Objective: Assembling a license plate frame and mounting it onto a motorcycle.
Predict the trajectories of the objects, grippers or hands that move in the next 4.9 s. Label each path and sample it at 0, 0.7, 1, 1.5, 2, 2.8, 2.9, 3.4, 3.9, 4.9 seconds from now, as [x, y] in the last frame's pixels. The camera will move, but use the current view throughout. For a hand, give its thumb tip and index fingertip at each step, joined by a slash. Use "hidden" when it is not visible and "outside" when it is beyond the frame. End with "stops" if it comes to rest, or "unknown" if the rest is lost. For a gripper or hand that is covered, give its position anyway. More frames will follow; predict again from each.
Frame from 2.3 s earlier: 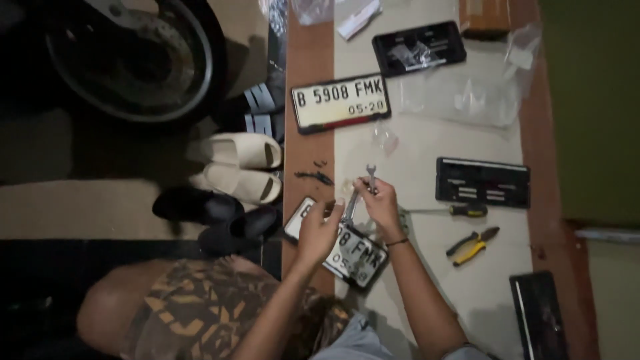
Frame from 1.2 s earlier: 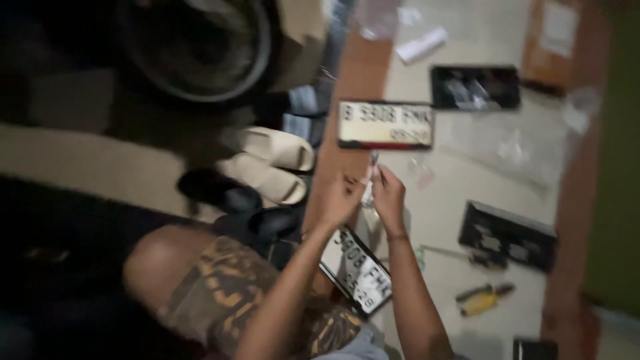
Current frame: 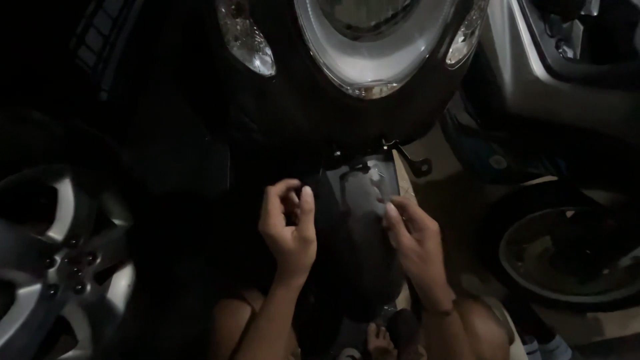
large silver combination wrench: [384, 203] [365, 152] [372, 147] [368, 142] [372, 141] [379, 140] [379, 138] [383, 142] [369, 124] outside
left hand: [312, 197]/[310, 191] [325, 184]/[324, 193] [326, 184]/[325, 199] [323, 186]/[329, 195] [323, 189]/[328, 199] [317, 182]/[325, 191] [318, 182]/[325, 191] [335, 182]/[332, 186] [326, 179]/[331, 183] [388, 294]/[384, 292]
right hand: [389, 209]/[382, 203] [379, 159]/[377, 149] [386, 148]/[383, 141] [383, 139]/[388, 132] [359, 120]/[370, 121] [375, 138]/[375, 135] [376, 137]/[376, 132] [380, 138]/[377, 134] [354, 127]/[356, 120] outside

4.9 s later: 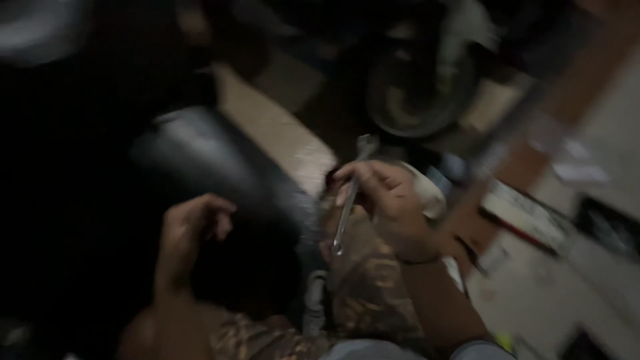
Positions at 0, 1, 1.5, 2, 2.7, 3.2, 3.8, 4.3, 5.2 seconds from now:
large silver combination wrench: [351, 195] [524, 267] [528, 267] [528, 267] [528, 267] [528, 267] [528, 267] [528, 267] [514, 268]
medium silver combination wrench: hidden [490, 266] [490, 266] [493, 262] [530, 263] [550, 280] [552, 283] [536, 262] [493, 263]
left hand: [212, 205]/[236, 208] [490, 263]/[484, 274] [489, 270]/[481, 281] [484, 270]/[477, 278] [485, 260]/[485, 265] [521, 295]/[518, 285] [527, 300]/[529, 305] [516, 289]/[512, 287] [486, 280]/[482, 280]
right hand: [366, 167]/[340, 175] [519, 267]/[524, 266] [503, 273]/[505, 275] [487, 262]/[492, 269] [533, 266]/[531, 270] [551, 279]/[547, 272] [549, 286]/[563, 289] [529, 261]/[541, 259] [487, 269]/[498, 278]

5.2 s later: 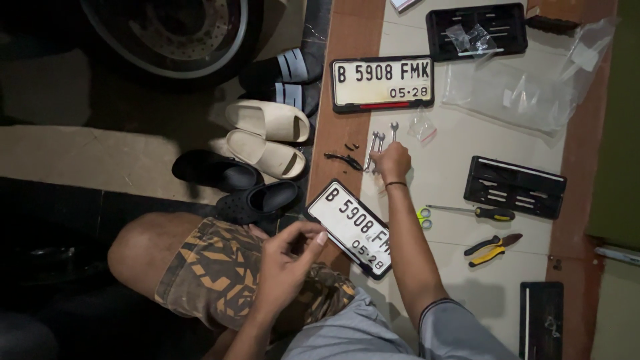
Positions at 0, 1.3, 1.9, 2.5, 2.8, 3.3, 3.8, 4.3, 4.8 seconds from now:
large silver combination wrench: [394, 138] outside outside outside outside outside outside outside outside
left hand: [323, 237]/[325, 233] outside outside outside outside outside outside outside outside
right hand: [373, 155]/[386, 156] outside/[173, 344] outside outside/[95, 359] outside outside outside outside outside

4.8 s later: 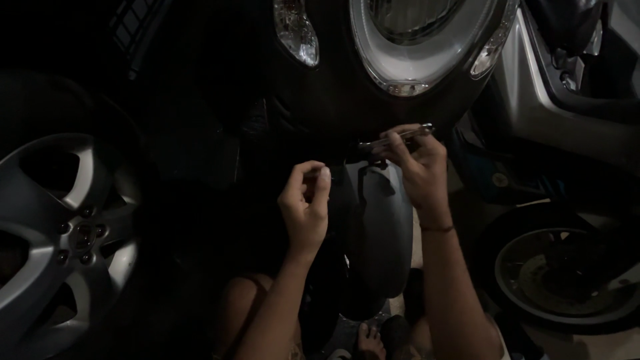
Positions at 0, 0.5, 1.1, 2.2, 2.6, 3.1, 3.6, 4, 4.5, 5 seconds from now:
left hand: [327, 174]/[327, 168] [350, 179]/[335, 164] [367, 151]/[358, 143] [365, 150]/[358, 145] [365, 161]/[362, 130] [390, 149]/[387, 139] [384, 145]/[382, 143] [383, 145]/[380, 143] [383, 144]/[383, 140] [386, 144]/[385, 138]
right hand: [395, 134]/[389, 131] [392, 132]/[405, 122] [394, 137]/[407, 130] [414, 121]/[403, 131] [412, 119]/[404, 132] [415, 119]/[410, 144] [413, 120]/[407, 140] [413, 119]/[407, 137] [415, 118]/[407, 136] [443, 111]/[434, 126]

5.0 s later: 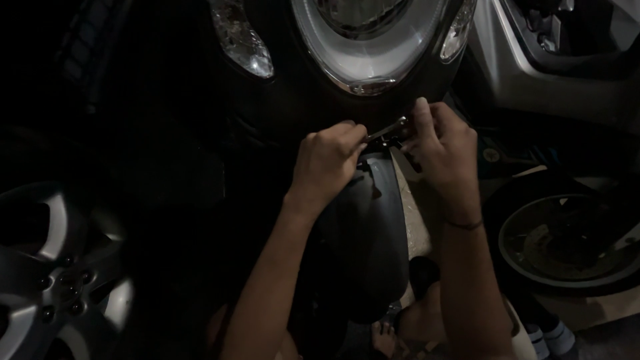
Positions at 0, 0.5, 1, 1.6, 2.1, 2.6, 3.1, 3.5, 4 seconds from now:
large silver combination wrench: [380, 133] [376, 135] [383, 151] [436, 120] [415, 133] [410, 132] [407, 135] [405, 131] hidden
left hand: [363, 146]/[360, 140] [364, 145]/[367, 132] [365, 158]/[371, 147] [361, 100]/[357, 88] [367, 108]/[366, 102] [373, 126]/[376, 119] [378, 164]/[388, 138] [377, 165]/[388, 137] [380, 142]/[386, 141]
right hand: [416, 103]/[410, 119] [392, 116]/[389, 119] [389, 156]/[396, 148] [483, 94]/[469, 95] [490, 83]/[466, 127] [466, 70]/[459, 114] [447, 64]/[435, 81] [444, 61]/[436, 100] [436, 66]/[438, 106]

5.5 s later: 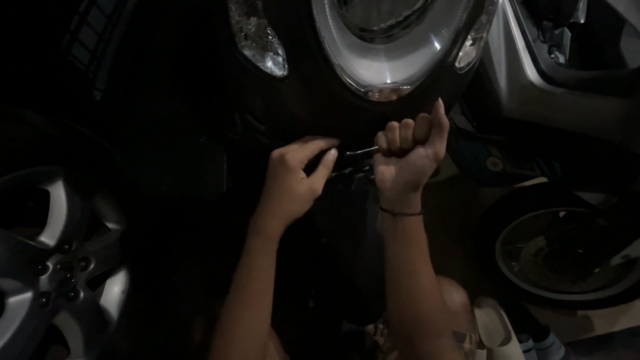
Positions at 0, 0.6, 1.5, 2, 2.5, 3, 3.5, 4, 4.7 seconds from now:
large silver combination wrench: [370, 150] [371, 149] [384, 146] [370, 154] hidden hidden hidden hidden hidden
left hand: [335, 154]/[336, 142] [352, 172]/[350, 149] [345, 160]/[345, 149] [363, 155]/[362, 133] [375, 154]/[384, 119] [429, 165]/[447, 124] [426, 175]/[412, 161] [428, 173]/[408, 158] [430, 174]/[406, 160]
right hand: [445, 107]/[425, 146] [444, 109]/[417, 143] [437, 115]/[410, 121] [429, 113]/[411, 141] [438, 111]/[414, 144] [458, 135]/[434, 121] [422, 134]/[421, 110] [419, 146]/[413, 119] [413, 141]/[408, 124]

